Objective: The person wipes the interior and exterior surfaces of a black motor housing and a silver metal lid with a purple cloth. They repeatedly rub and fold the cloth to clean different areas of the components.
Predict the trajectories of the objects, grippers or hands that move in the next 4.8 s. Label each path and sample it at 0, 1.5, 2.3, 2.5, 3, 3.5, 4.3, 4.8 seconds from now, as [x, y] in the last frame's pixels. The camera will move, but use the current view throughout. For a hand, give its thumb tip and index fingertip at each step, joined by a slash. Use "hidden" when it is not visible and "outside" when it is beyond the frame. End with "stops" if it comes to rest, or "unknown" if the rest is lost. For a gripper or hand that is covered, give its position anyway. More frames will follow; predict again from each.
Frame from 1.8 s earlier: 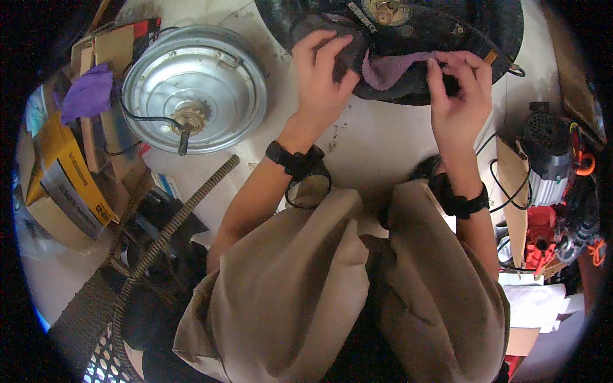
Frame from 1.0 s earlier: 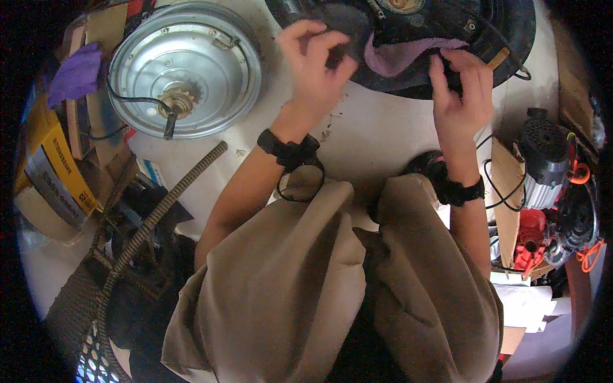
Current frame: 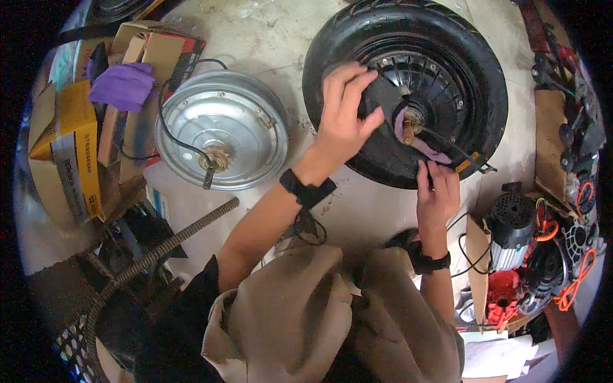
purple and grey cloth: [391, 134] [381, 121] [375, 119] [381, 124] [371, 132] [369, 122] [370, 121] [384, 124]
left hand: [379, 109]/[375, 76] [416, 57]/[417, 47] [355, 69]/[361, 57] [360, 71]/[359, 60] [322, 89]/[314, 81] [361, 51]/[359, 40] [365, 54]/[362, 43] [402, 72]/[415, 65]
right hand: [422, 166]/[429, 161] [412, 158]/[419, 165] [415, 162]/[421, 162] [414, 163]/[421, 162] [412, 161]/[419, 159] stops

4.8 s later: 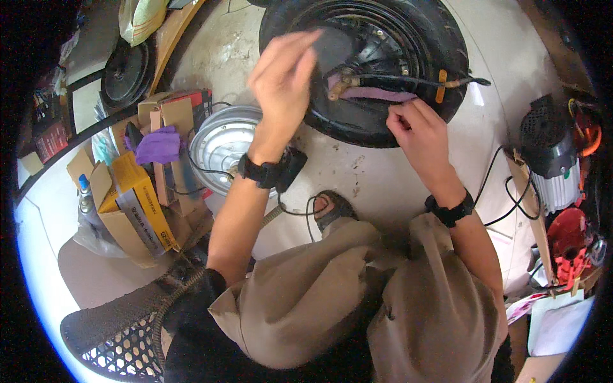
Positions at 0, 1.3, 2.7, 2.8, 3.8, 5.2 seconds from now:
purple and grey cloth: [337, 96] [348, 90] [363, 122] [363, 116] [361, 102] [418, 151]
left hand: [316, 48]/[320, 36] [367, 44]/[380, 32] [312, 150]/[301, 140] [317, 144]/[306, 131] [352, 113]/[332, 82] [384, 157]/[378, 143]
right hand: [394, 117]/[399, 116] [389, 120]/[394, 114] [421, 155]/[428, 149] [416, 150]/[422, 144] [382, 128]/[365, 110] [414, 150]/[421, 140]

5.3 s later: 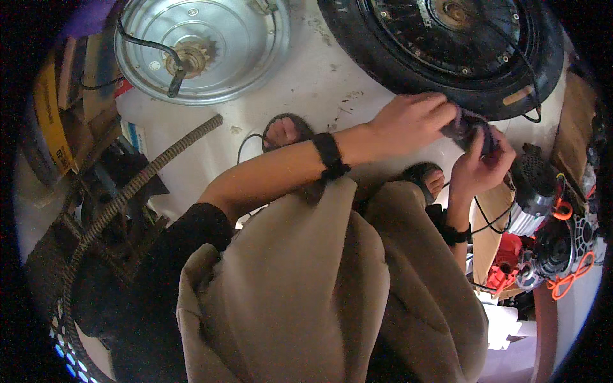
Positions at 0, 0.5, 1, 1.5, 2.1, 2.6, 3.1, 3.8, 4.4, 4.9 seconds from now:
purple and grey cloth: [469, 128] [418, 118] [478, 139] [449, 108] [446, 113] [452, 106] [455, 100] [408, 97] [456, 95] [421, 91]
left hand: [428, 127]/[436, 111] [384, 121]/[376, 102] [427, 167]/[424, 156] [397, 94]/[401, 96] [400, 93]/[406, 94] [400, 93]/[409, 95] [398, 92]/[406, 94] [380, 73]/[371, 61] [430, 90]/[426, 85] [386, 69]/[387, 66]
right hand: [467, 126]/[482, 126] [464, 145]/[481, 144] [512, 143]/[514, 138] [478, 114]/[489, 103] [458, 116]/[459, 110] [487, 120]/[486, 116] [491, 108]/[487, 101] [415, 113]/[422, 102] [485, 101]/[476, 91] [444, 95]/[450, 88]

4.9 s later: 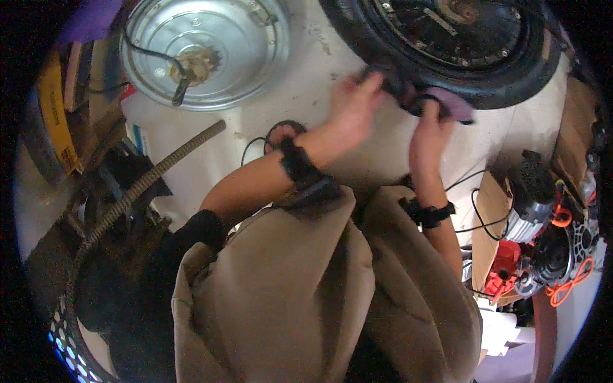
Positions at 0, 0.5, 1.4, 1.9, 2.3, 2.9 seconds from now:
purple and grey cloth: [416, 96] [462, 89] [478, 89] [436, 92] [548, 83] hidden
black hub motor wheel with tire: [450, 21] [445, 11] outside outside stops
left hand: [380, 74]/[382, 71] [425, 93]/[417, 84] [444, 94]/[447, 95] [379, 95]/[376, 90] [500, 127]/[488, 122] outside/[520, 19]
right hand: [439, 99]/[445, 92] [501, 94]/[497, 86] [497, 82]/[492, 80] [474, 104]/[468, 91] [572, 80]/[556, 64] unknown

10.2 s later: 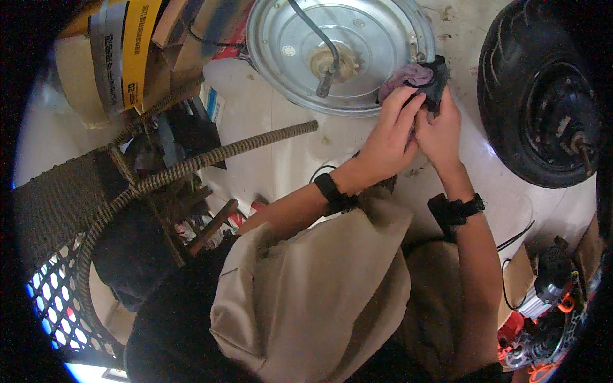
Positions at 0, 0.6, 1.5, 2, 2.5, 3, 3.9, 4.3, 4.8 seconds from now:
purple and grey cloth: [417, 81] [428, 81] [420, 94] [379, 48] [348, 82] [343, 83] [353, 82] [350, 84] [345, 77]
left hand: [415, 136]/[423, 96] [417, 135]/[416, 86] [404, 138]/[399, 96] [383, 106]/[369, 103] [301, 78]/[292, 68] [297, 85]/[298, 73] [307, 69]/[308, 51] [316, 81]/[314, 74] [304, 64]/[299, 54]
right hand: [420, 103]/[427, 77] [427, 81]/[435, 78] [423, 96]/[432, 86] [378, 41]/[375, 5] [373, 77]/[366, 55] [373, 69]/[370, 56] [399, 79]/[397, 61] [382, 73]/[381, 60] [367, 78]/[368, 61]

